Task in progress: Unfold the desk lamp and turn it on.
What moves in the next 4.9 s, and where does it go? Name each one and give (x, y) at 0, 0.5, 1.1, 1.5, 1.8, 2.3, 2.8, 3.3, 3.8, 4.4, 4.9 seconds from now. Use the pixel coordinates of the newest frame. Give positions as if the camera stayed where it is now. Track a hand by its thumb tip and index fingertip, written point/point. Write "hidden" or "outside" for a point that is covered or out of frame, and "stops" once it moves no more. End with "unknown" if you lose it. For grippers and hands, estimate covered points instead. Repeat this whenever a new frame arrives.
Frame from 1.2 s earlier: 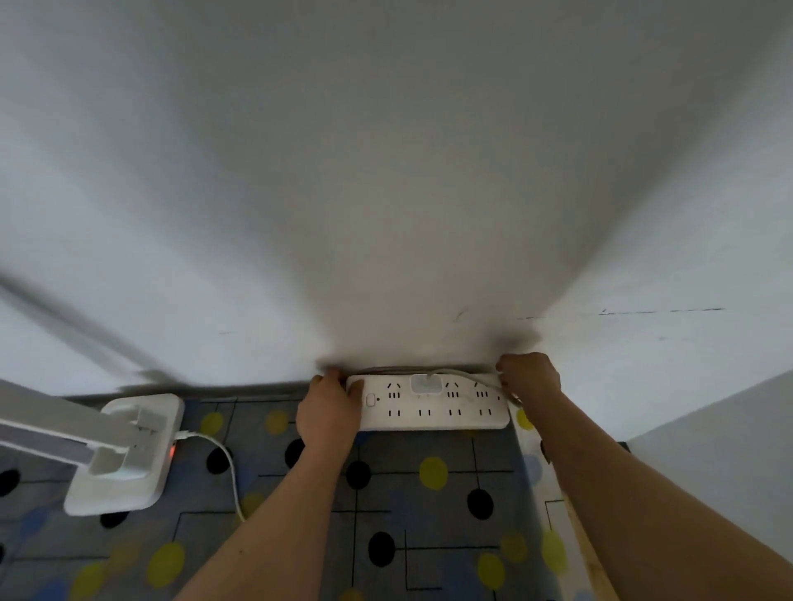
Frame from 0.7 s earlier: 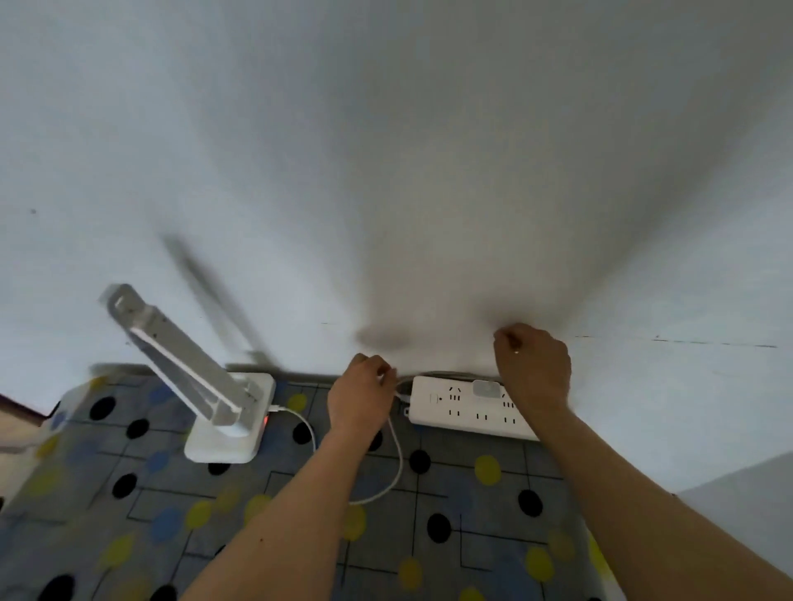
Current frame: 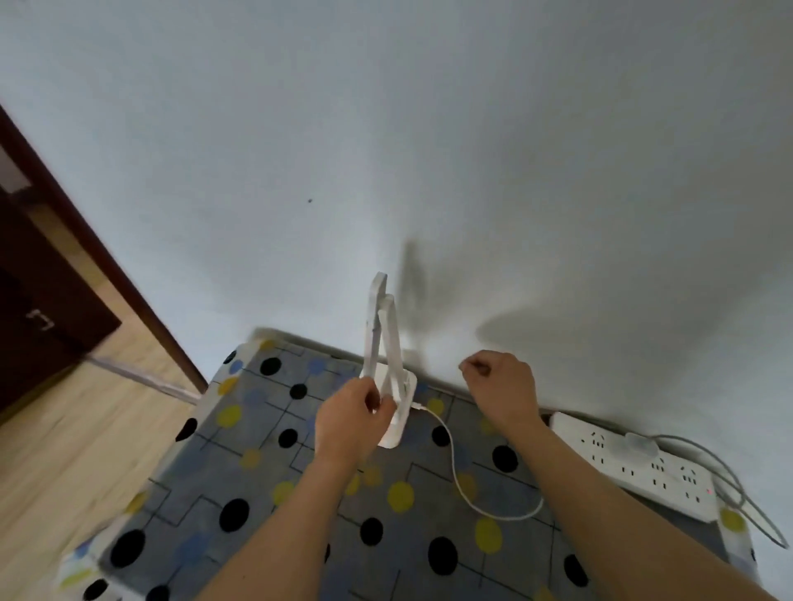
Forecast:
left hand: (388, 395)/(371, 411) (372, 378)/(373, 331) (378, 374)/(386, 342) (376, 373)/(387, 342) (368, 367)/(382, 338) (340, 352)/(346, 331) (363, 342)/(365, 317) (345, 330)/(369, 352) (358, 315)/(365, 321) (353, 304)/(350, 303) (342, 275)/(324, 283)
right hand: (465, 364)/(460, 372) (377, 352)/(386, 335) (379, 351)/(388, 333) (381, 352)/(390, 333) (382, 354)/(392, 335) (385, 353)/(395, 336) (382, 343)/(388, 330) (378, 332)/(389, 321) (380, 330)/(391, 316) (385, 330)/(394, 334) (383, 329)/(393, 329)

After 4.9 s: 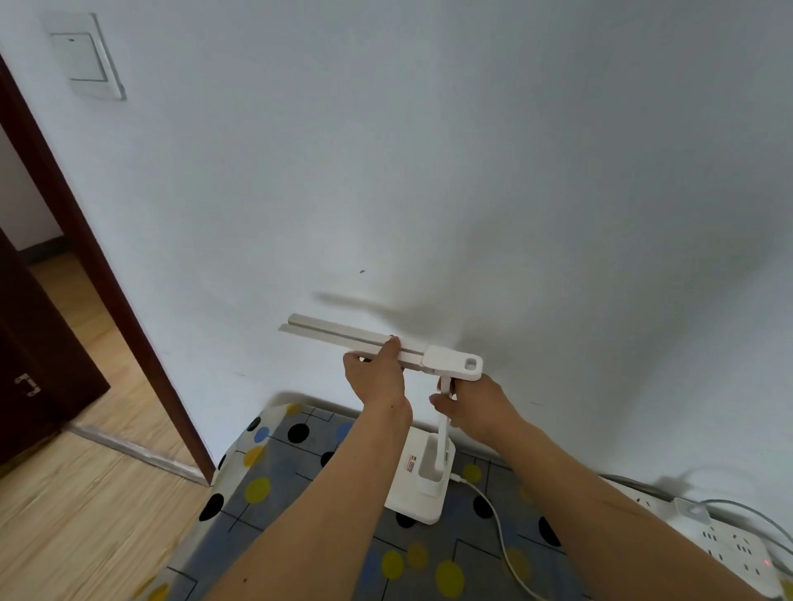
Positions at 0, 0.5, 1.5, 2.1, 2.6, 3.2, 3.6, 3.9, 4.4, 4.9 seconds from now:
white folding desk lamp: (441, 409) (447, 411) (441, 412) (464, 418) stops
left hand: (396, 340)/(379, 349) (406, 333)/(390, 341) (413, 505)/(427, 434) (415, 508)/(426, 433) (396, 472)/(400, 427) (399, 480)/(402, 449) (399, 477)/(401, 449) (400, 480)/(401, 449) (404, 480)/(403, 450) (411, 492)/(405, 449)
right hand: (435, 394)/(442, 393) (434, 399)/(446, 398) (426, 414)/(436, 414) (454, 423)/(455, 427) (455, 448)/(454, 416) (445, 449)/(451, 419) (455, 456)/(457, 427) (454, 458)/(456, 431) (454, 461)/(455, 433) (450, 471)/(454, 438)

